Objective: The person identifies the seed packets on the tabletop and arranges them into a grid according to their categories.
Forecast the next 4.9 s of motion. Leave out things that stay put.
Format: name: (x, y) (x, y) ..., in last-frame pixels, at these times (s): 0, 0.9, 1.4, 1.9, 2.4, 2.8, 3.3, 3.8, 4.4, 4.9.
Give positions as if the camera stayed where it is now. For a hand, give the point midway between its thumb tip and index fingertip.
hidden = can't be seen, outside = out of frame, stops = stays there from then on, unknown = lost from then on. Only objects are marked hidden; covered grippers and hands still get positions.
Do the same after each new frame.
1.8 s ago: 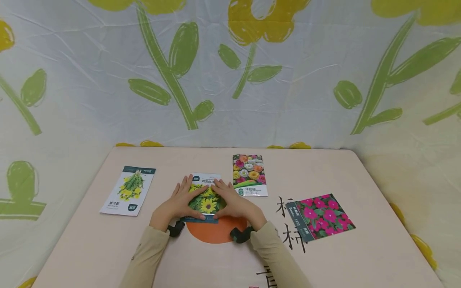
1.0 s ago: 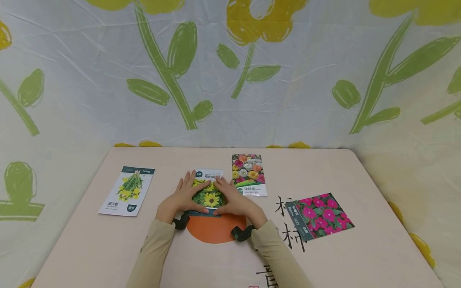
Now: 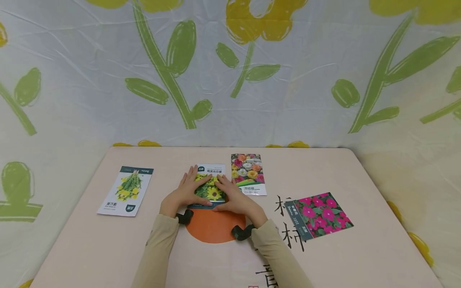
sunflower seed packet: (209, 186) (211, 181) (211, 180) (211, 179) (211, 179) stops
right hand: (221, 195) (223, 191) (223, 191) (223, 191) (229, 180) (243, 170) (253, 167) (253, 172) (251, 176) (251, 177)

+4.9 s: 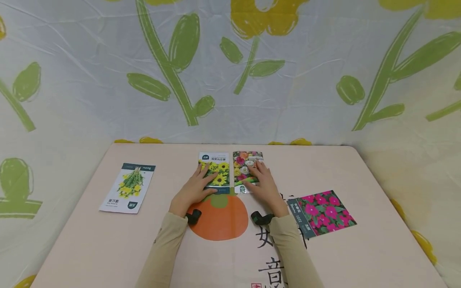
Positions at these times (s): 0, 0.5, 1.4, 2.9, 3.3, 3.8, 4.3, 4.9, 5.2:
white dandelion seed packet: (128, 187) (128, 187) (128, 187) (127, 189) (129, 190) (130, 199) (132, 203) stops
right hand: (254, 174) (254, 174) (273, 163) (323, 211) (323, 211) unknown

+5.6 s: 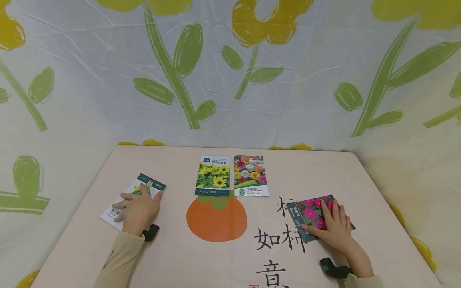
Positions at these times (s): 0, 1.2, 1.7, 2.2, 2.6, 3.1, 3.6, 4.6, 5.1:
left hand: (157, 188) (158, 196) (160, 201) (157, 210) (152, 203) (148, 199) (150, 201) (151, 204) (151, 206)

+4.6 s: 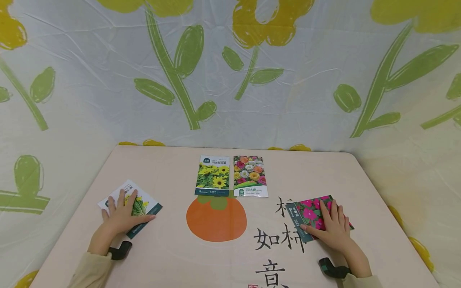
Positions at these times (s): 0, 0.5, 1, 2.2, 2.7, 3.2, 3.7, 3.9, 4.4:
white dandelion seed packet: (130, 208) (130, 208) hidden (132, 209) (136, 210) (140, 211) (141, 212) stops

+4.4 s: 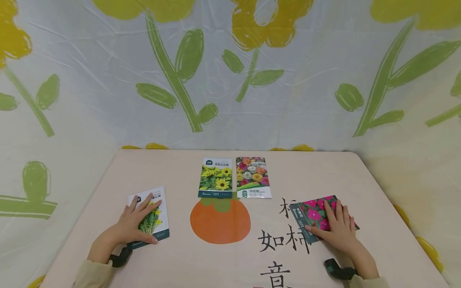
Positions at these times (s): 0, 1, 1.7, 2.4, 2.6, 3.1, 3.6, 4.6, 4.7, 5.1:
white dandelion seed packet: (148, 217) (152, 219) (154, 220) (155, 221) (156, 222) (157, 223) (158, 224) (163, 226) (164, 226) hidden

